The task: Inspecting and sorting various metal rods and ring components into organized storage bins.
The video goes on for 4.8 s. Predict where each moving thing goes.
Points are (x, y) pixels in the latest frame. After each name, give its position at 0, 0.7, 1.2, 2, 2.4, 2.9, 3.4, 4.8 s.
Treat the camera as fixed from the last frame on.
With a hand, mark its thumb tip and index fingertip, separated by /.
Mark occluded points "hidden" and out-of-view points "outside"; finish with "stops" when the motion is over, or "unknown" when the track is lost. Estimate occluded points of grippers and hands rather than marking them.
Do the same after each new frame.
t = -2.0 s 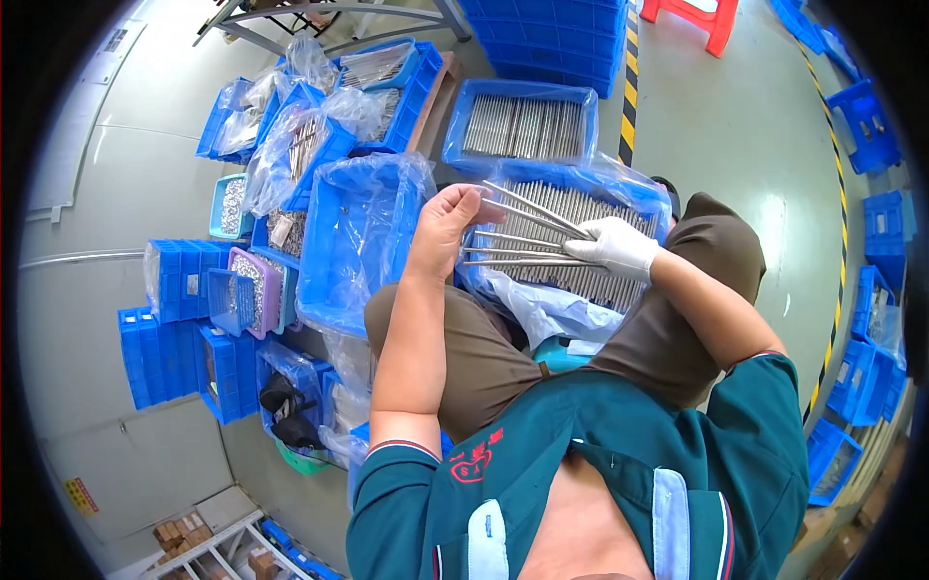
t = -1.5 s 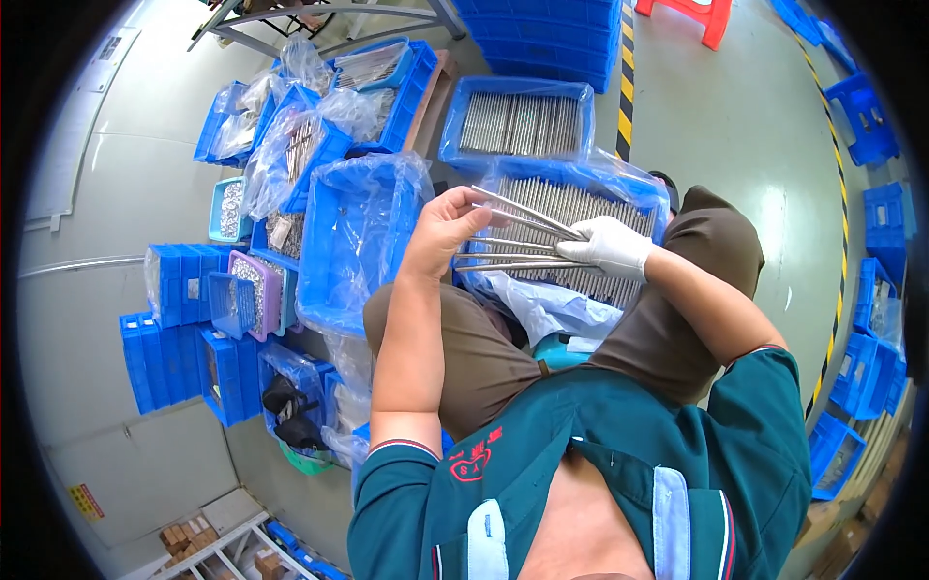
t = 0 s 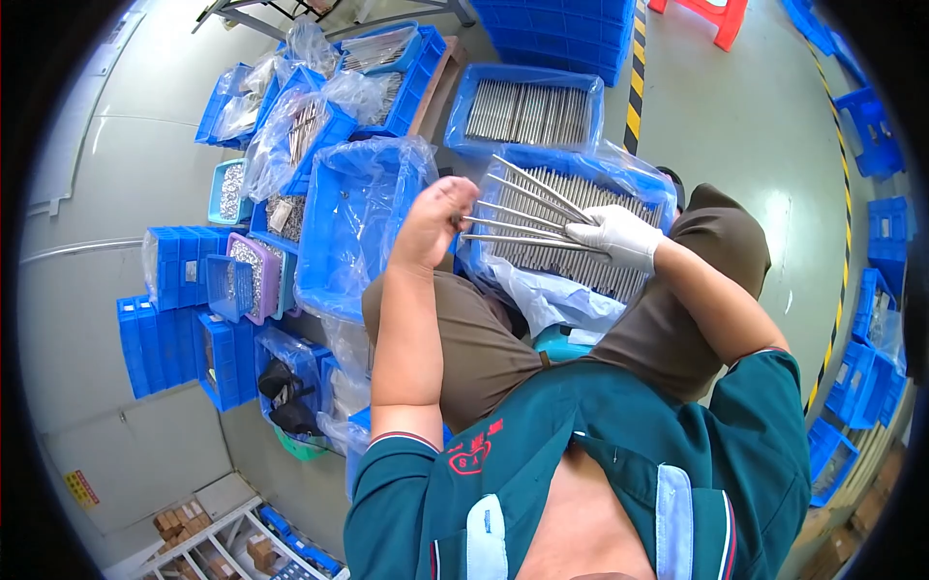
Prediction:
small metal ring gauge: (460, 219) hidden hidden hidden (334, 252) (351, 240) (388, 169) (406, 176)
bunch of steel rods: (540, 219) (547, 206) (542, 209) (557, 119) (559, 120) (571, 120) (571, 120) hidden
single steel rod: (523, 229) (372, 184) (289, 157) hidden hidden hidden hidden hidden
left hand: (466, 188)/(472, 189) (313, 206)/(324, 206) (273, 184)/(273, 184) (285, 173)/(285, 172) (328, 234)/(329, 231) (353, 243)/(345, 230) (355, 164)/(389, 156) (384, 163)/(409, 167)
right hand: (567, 229)/(581, 246) (576, 227)/(589, 242) (562, 234)/(575, 235) (554, 126)/(551, 129) (555, 122)/(556, 126) (562, 121)/(570, 122) (615, 135)/(620, 141) (587, 174)/(612, 172)

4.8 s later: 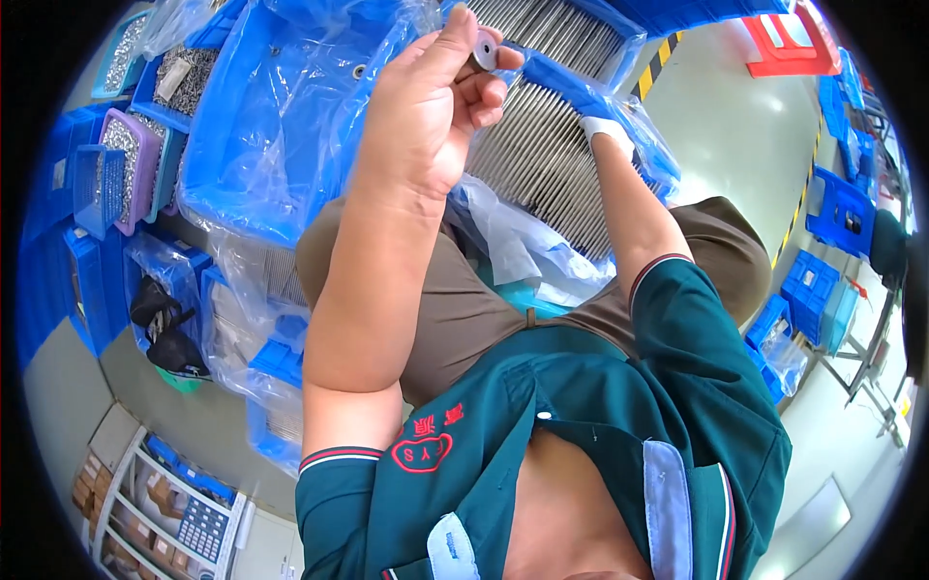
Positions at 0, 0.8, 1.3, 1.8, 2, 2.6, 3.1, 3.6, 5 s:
small metal ring gauge: (483, 52) (482, 51) (485, 51) (485, 52) (473, 65) (547, 121) hidden hidden hidden
bunch of steel rods: hidden (563, 178) (557, 179) (557, 163) (565, 165) (635, 190) (642, 206) (637, 196) (622, 122)
left hand: (458, 14)/(491, 40) (460, 13)/(482, 36) (489, 2)/(510, 27) (458, 19)/(499, 39) (456, 38)/(491, 46) (578, 76)/(583, 94) (642, 119)/(627, 130) (601, 64)/(589, 80) (594, 12)/(598, 31)
right hand: (587, 115)/(608, 122) (595, 130)/(598, 134) (586, 139)/(588, 141) (539, 153)/(543, 162) (560, 139)/(554, 153) (636, 170)/(604, 176) (636, 190)/(612, 189) (641, 205)/(608, 202) (655, 228)/(632, 252)

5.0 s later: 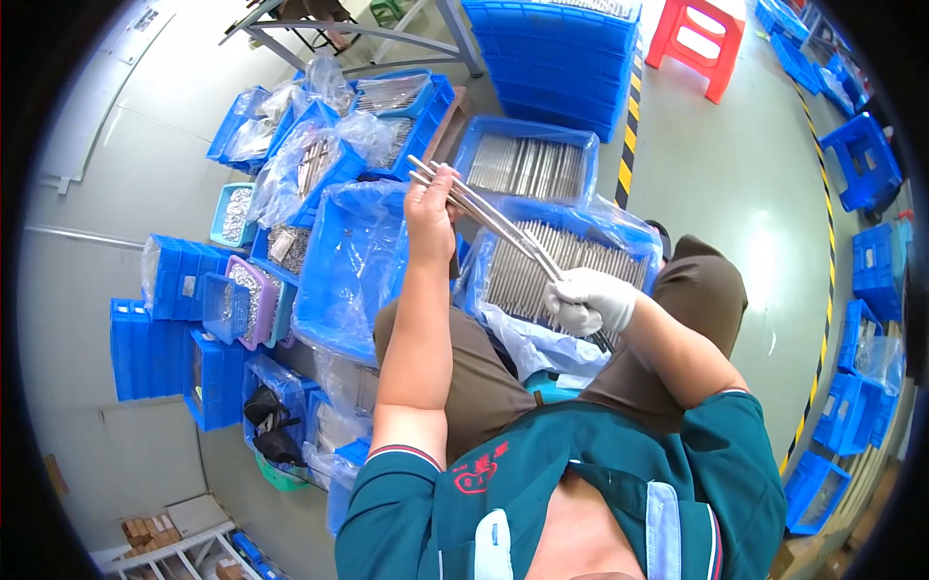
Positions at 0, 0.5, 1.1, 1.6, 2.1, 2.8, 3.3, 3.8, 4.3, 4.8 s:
small metal ring gauge: hidden hidden (540, 251) (504, 232) (461, 202) (460, 211) (465, 216) (464, 220) (465, 220) (471, 224)
bunch of steel rods: (493, 222) (577, 255) (610, 198) (529, 166) (546, 188) (542, 218) (546, 225) (543, 226) (540, 233) (540, 235)
left hand: (451, 170)/(462, 178) (594, 285)/(604, 270) (509, 216)/(542, 229) (479, 202)/(506, 209) (450, 193)/(464, 186) (458, 201)/(464, 204) (467, 218)/(467, 204) (471, 225)/(467, 209) (465, 215)/(466, 218) (470, 219)/(472, 216)
right hand: (560, 278)/(555, 304) (580, 211)/(561, 225) (606, 170)/(603, 181) (507, 202)/(506, 224) (556, 219)/(560, 235) (566, 243)/(576, 239) (571, 250)/(581, 251) stops

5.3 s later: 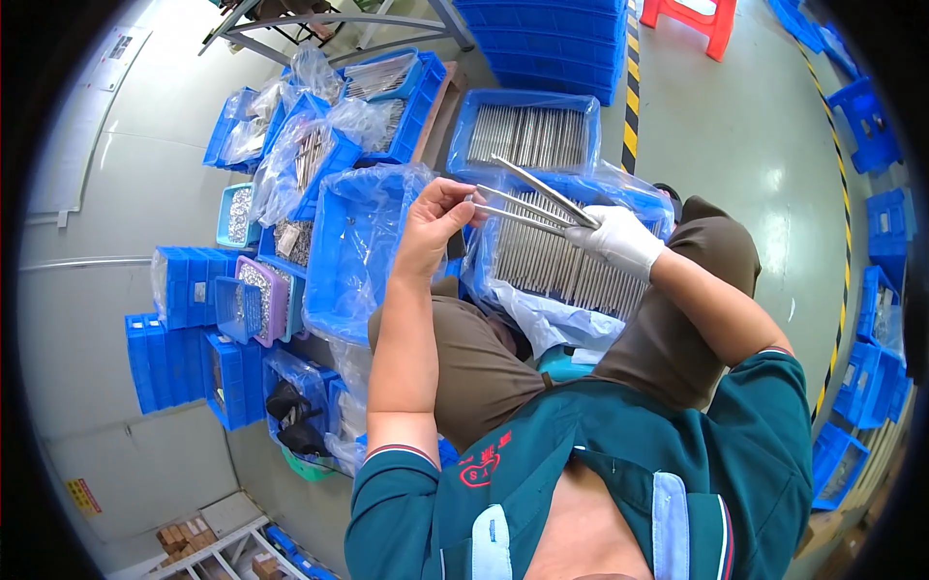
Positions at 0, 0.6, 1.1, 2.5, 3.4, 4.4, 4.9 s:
small metal ring gauge: (472, 200) (479, 198) (482, 199) (476, 228) hidden hidden hidden
bunch of steel rods: (549, 203) (554, 201) (548, 200) (540, 219) (558, 200) (559, 219) (538, 202)
single steel rod: (530, 222) (532, 224) (534, 223) (530, 245) (485, 225) (303, 165) hidden
left hand: (472, 202)/(473, 191) (478, 196)/(480, 193) (484, 195)/(485, 194) (479, 228)/(484, 218) (414, 206)/(419, 217) (298, 181)/(315, 182) (425, 183)/(435, 174)
right hand: (570, 234)/(575, 238) (567, 237)/(573, 247) (564, 230)/(575, 239) (561, 255)/(571, 258) (580, 237)/(592, 252) (573, 246)/(584, 254) (563, 232)/(573, 237)

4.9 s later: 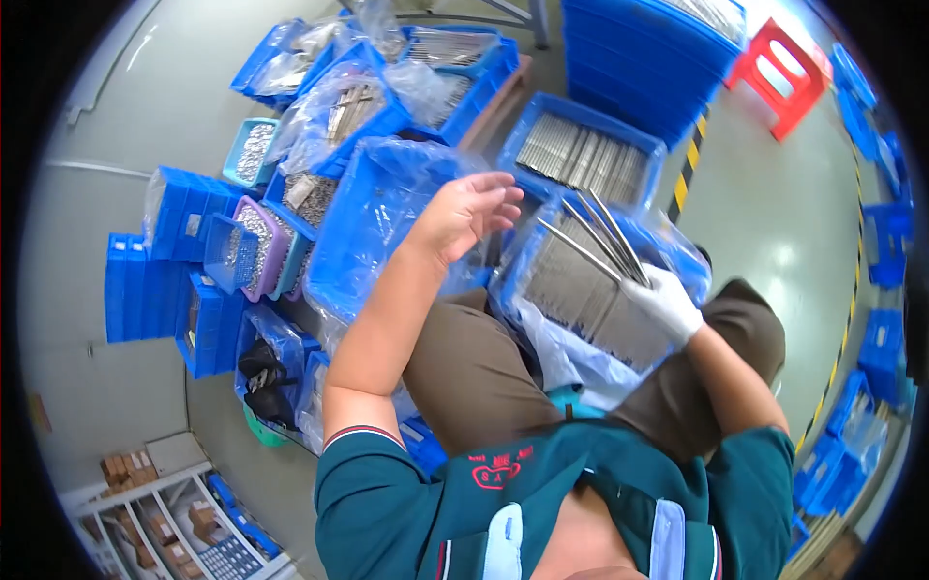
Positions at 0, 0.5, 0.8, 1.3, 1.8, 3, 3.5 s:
small metal ring gauge: hidden (554, 227) (556, 228) (565, 242) hidden (552, 217) (572, 227)
bunch of steel rods: (605, 245) (634, 254) (626, 256) (617, 266) (621, 261) (614, 269) (612, 270)
left hand: (502, 190)/(511, 182) (553, 213)/(557, 220) (557, 218)/(558, 218) (571, 251)/(573, 236) (521, 189)/(528, 194) (548, 207)/(552, 206) (577, 232)/(577, 220)
right hand: (623, 284)/(627, 290) (643, 298)/(639, 307) (638, 301)/(635, 306) (633, 306)/(638, 308) (637, 294)/(637, 310) (636, 293)/(639, 305) (633, 296)/(640, 303)

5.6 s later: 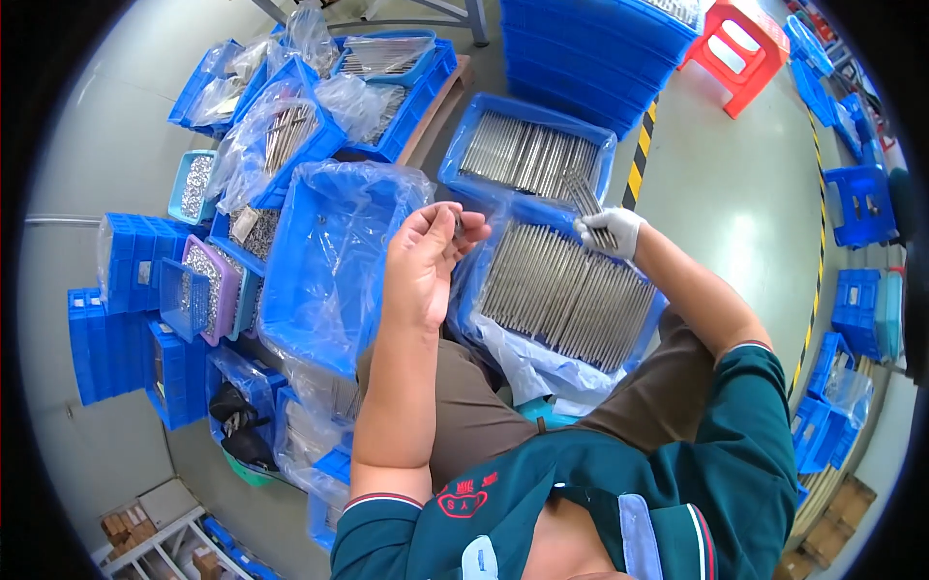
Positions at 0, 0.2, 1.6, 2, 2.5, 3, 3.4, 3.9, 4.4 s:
small metal ring gauge: (456, 225) (444, 227) (430, 239) (455, 232) (453, 227) (432, 241) (431, 238) (429, 234) hidden
bunch of steel rods: (592, 210) (575, 183) (550, 174) (550, 174) hidden hidden hidden hidden hidden
bunch of steel rods: hidden hidden hidden hidden hidden hidden (611, 291) (600, 304) (611, 262)
left hand: (443, 211)/(457, 208) (428, 217)/(444, 213) (416, 229)/(435, 226) (442, 219)/(456, 217) (445, 215)/(455, 214) (420, 220)/(433, 218) (398, 226)/(414, 221) (421, 217)/(435, 217) (512, 247)/(531, 260)
right hand: (584, 218)/(577, 222) (568, 192)/(561, 197) (545, 177)/(554, 175) (594, 206)/(593, 203) (594, 304)/(605, 303) (582, 298)/(600, 301) (611, 293)/(613, 296) (586, 295)/(589, 298) (612, 239)/(600, 242)

